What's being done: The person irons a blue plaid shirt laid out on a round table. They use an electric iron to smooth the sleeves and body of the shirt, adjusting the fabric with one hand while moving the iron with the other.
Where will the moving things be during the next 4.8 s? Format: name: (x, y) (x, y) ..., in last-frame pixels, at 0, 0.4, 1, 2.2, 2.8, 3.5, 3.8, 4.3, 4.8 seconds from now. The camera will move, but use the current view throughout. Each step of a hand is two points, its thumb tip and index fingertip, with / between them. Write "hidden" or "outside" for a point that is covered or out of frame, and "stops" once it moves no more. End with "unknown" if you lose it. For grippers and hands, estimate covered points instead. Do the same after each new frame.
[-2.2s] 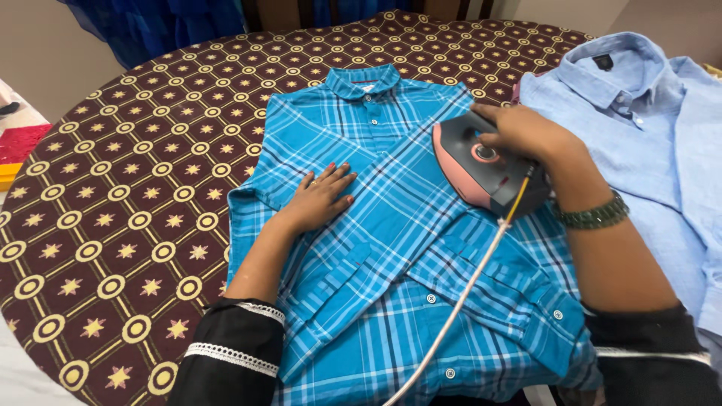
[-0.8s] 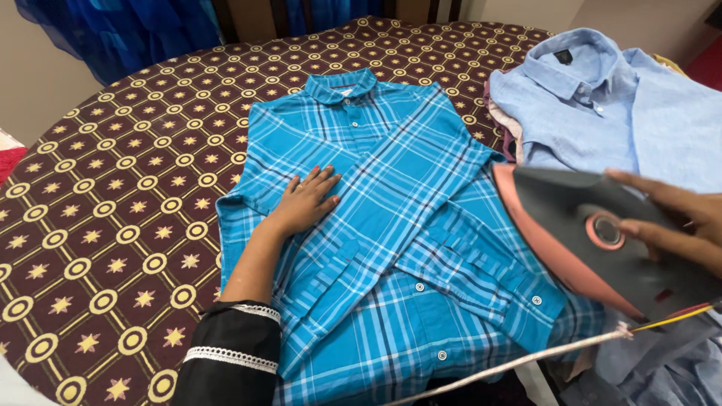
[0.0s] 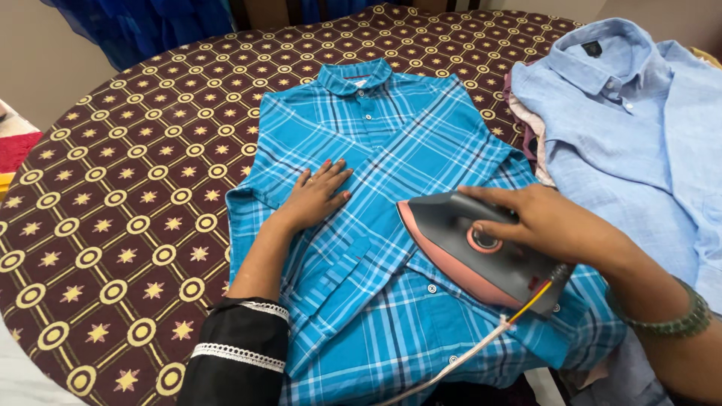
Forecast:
grey and pink electric iron: (483, 248) (457, 234) (406, 205) (362, 147) (320, 117) (381, 141) (429, 135) (444, 145) (431, 133)
left hand: (349, 196)/(350, 172) (338, 194)/(344, 172) (309, 184)/(315, 164) (343, 219)/(313, 163) (343, 217)/(310, 161) (340, 218)/(309, 159) (341, 217)/(309, 160) (341, 219)/(309, 162) (380, 211)/(374, 162)
right hand: (467, 235)/(457, 190) (446, 220)/(428, 178) (395, 192)/(369, 160) (346, 127)/(334, 98) (303, 95)/(297, 74) (364, 121)/(353, 98) (414, 113)/(401, 95) (426, 124)/(419, 102) (417, 108)/(416, 97)

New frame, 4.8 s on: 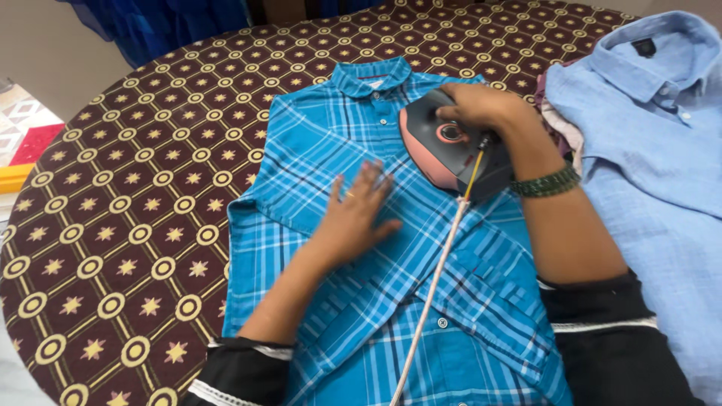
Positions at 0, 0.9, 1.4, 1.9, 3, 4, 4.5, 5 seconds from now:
grey and pink electric iron: (453, 144) (451, 119) (482, 134) (463, 105) (490, 135) (479, 113) (522, 169) (538, 208)
left hand: (393, 229)/(389, 176) (420, 245)/(417, 201) (421, 246)/(418, 200) (419, 242)/(416, 197) (421, 242)/(417, 198) (421, 241)/(419, 198) (417, 242)/(417, 200) (375, 196)/(387, 181)
right hand: (439, 116)/(439, 103) (440, 92)/(446, 74) (472, 108)/(470, 90) (453, 78)/(458, 63) (483, 102)/(498, 91) (476, 88)/(483, 71) (518, 159)/(501, 122) (530, 205)/(493, 153)

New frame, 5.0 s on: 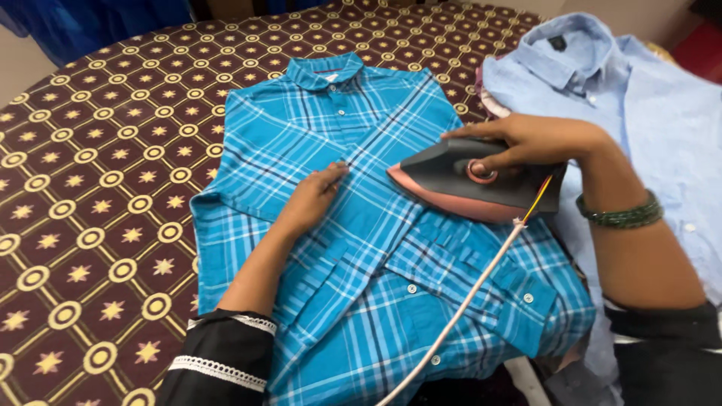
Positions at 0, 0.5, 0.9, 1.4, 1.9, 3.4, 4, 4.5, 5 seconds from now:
grey and pink electric iron: (478, 180) (402, 218) (351, 203) (394, 238) (376, 302) (401, 343) (355, 226) (332, 212) (315, 174)
left hand: (337, 185)/(347, 170) (308, 158)/(321, 151) (208, 140)/(257, 136) (202, 136)/(237, 138) (309, 169)/(325, 174) (300, 271)/(294, 218) (264, 209)/(268, 202) (333, 161)/(312, 195) (324, 137)/(309, 147)
right hand: (472, 177)/(440, 136) (387, 200)/(364, 159) (331, 185)/(308, 146) (390, 228)/(350, 184) (375, 294)/(327, 243) (387, 330)/(377, 277) (322, 195)/(332, 182) (347, 140)/(352, 143) (403, 178)/(404, 151)

